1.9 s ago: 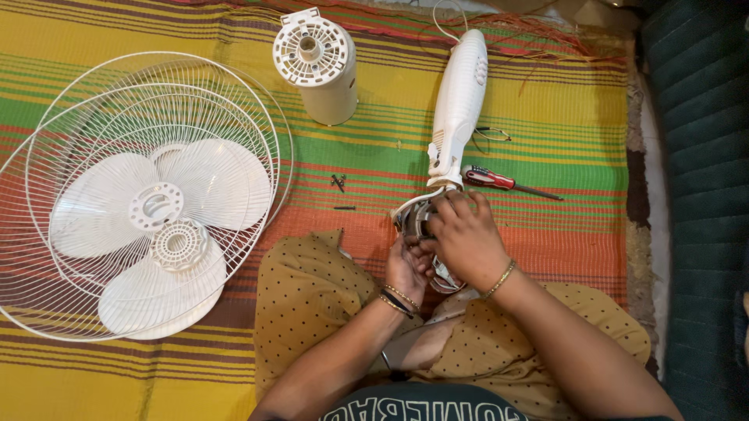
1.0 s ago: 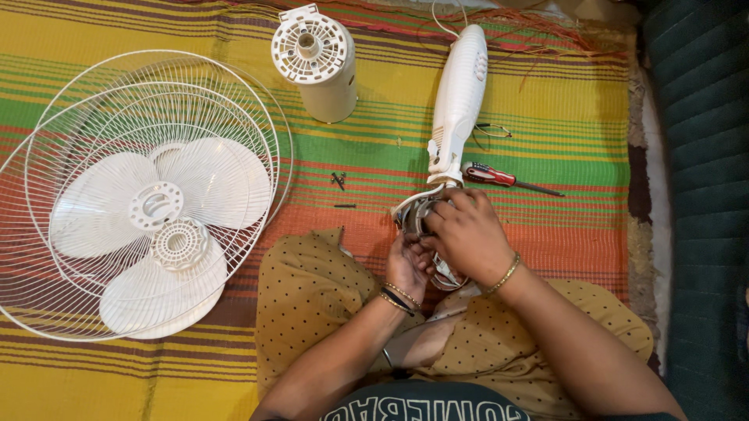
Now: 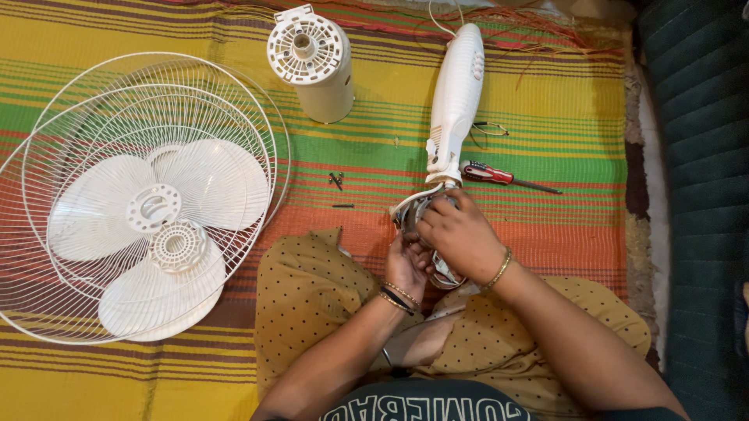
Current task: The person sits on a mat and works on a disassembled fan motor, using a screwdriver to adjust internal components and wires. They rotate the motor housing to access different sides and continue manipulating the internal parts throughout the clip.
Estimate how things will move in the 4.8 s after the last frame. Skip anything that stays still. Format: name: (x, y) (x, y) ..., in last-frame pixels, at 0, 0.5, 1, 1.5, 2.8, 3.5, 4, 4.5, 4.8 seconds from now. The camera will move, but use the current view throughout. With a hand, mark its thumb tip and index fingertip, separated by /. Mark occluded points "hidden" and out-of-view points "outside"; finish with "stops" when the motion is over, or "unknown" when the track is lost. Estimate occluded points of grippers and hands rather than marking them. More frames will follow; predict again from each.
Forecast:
metal fan motor with attached white stand: (414, 216) (417, 218) (407, 221) (435, 224) (426, 218) (430, 221) (427, 220) stops
screwdriver with stars-and-stripes handle: (503, 178) (503, 178) (503, 178) (503, 178) (503, 178) (504, 167) (523, 179) (510, 185) (504, 188)
left hand: (398, 231)/(416, 236) (397, 231)/(416, 237) (395, 231)/(413, 235) (410, 227)/(409, 217) (411, 226)/(392, 214) (415, 227)/(418, 198) (409, 225)/(417, 196) stops
right hand: (432, 238)/(428, 231) (433, 233)/(438, 227) (426, 226)/(420, 215) (461, 179)/(469, 171) (496, 172)/(502, 176) (487, 162)/(497, 149) (529, 170)/(604, 135) (512, 175)/(571, 138) (501, 175)/(560, 134)

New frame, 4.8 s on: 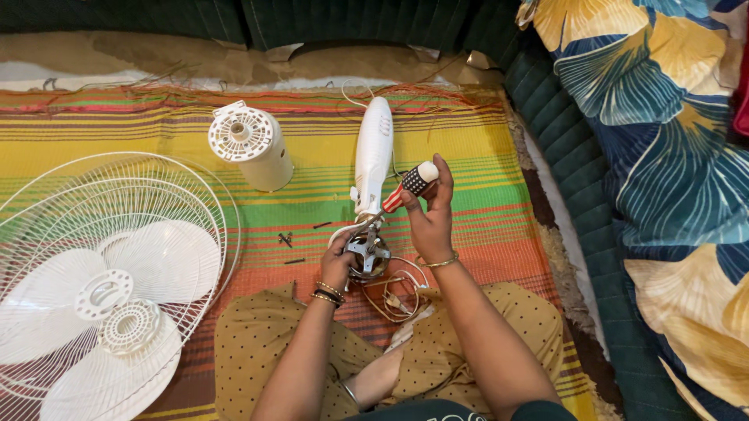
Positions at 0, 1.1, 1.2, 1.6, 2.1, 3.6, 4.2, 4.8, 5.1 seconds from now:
screwdriver with stars-and-stripes handle: (397, 198) (388, 201) (388, 200) (388, 203) (391, 198) (364, 203) (371, 187) (380, 180) (380, 180)
right hand: (401, 194)/(435, 158) (394, 199)/(424, 169) (394, 198)/(423, 169) (393, 201)/(421, 171) (397, 193)/(429, 162) (387, 196)/(382, 172) (390, 184)/(394, 151) (392, 171)/(407, 147) (391, 177)/(403, 133)

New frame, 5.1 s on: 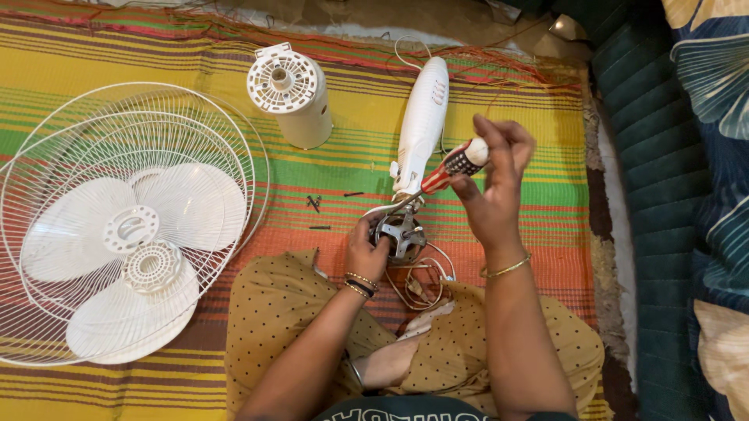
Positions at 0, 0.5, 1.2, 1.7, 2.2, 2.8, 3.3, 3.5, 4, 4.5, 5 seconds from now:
screwdriver with stars-and-stripes handle: (435, 179) (436, 184) (434, 184) (430, 187) (427, 183) (431, 182) (432, 186) (426, 188) (433, 190) (431, 184) (431, 196)
right hand: (447, 173)/(472, 121) (452, 167)/(470, 138) (449, 173)/(468, 135) (444, 175)/(464, 134) (453, 178)/(468, 131) (448, 172)/(472, 134) (443, 172)/(456, 143) (438, 187)/(444, 153) (448, 168)/(459, 144) (443, 173)/(465, 137) (465, 197)/(464, 156)

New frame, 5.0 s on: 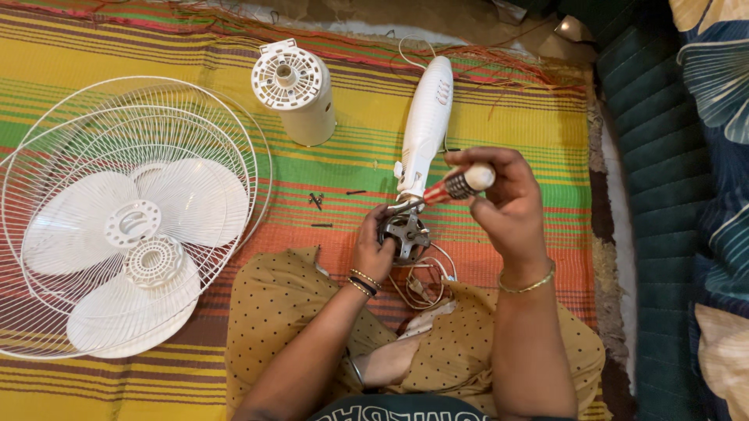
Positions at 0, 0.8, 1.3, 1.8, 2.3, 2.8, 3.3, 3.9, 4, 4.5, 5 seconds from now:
metal fan motor with attached white stand: (405, 236) (409, 234) (406, 237) (410, 240) (414, 245) stops
screwdriver with stars-and-stripes handle: (437, 194) (473, 204) stops
left hand: (387, 239)/(383, 205) (395, 238)/(380, 205) (399, 240)/(383, 204) (402, 246)/(379, 206) (405, 251)/(388, 219) (406, 248)/(390, 222) (406, 254)/(391, 222) (393, 242)/(376, 210) stops
right hand: (475, 196)/(474, 154) (417, 193)/(428, 192) (402, 214)/(415, 211) (413, 217)/(410, 209) (406, 220)/(416, 215) (410, 220)/(418, 215) (406, 225)/(415, 214) stops

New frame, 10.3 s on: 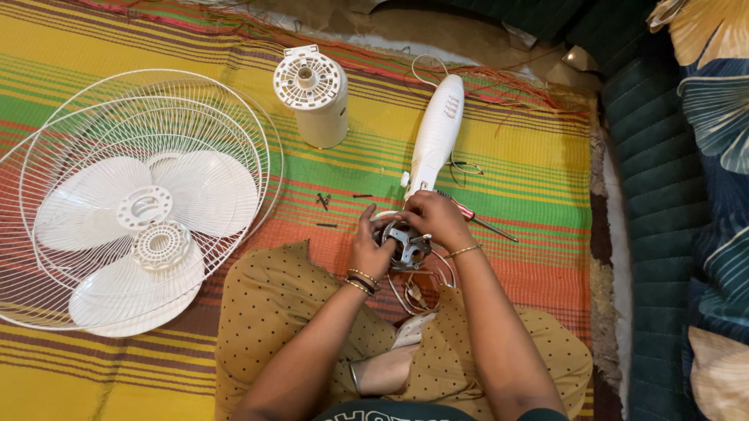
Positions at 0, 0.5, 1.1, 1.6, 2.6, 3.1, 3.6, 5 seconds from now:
right hand: (400, 216)/(410, 213) (396, 220)/(407, 213) (394, 219)/(401, 212) stops

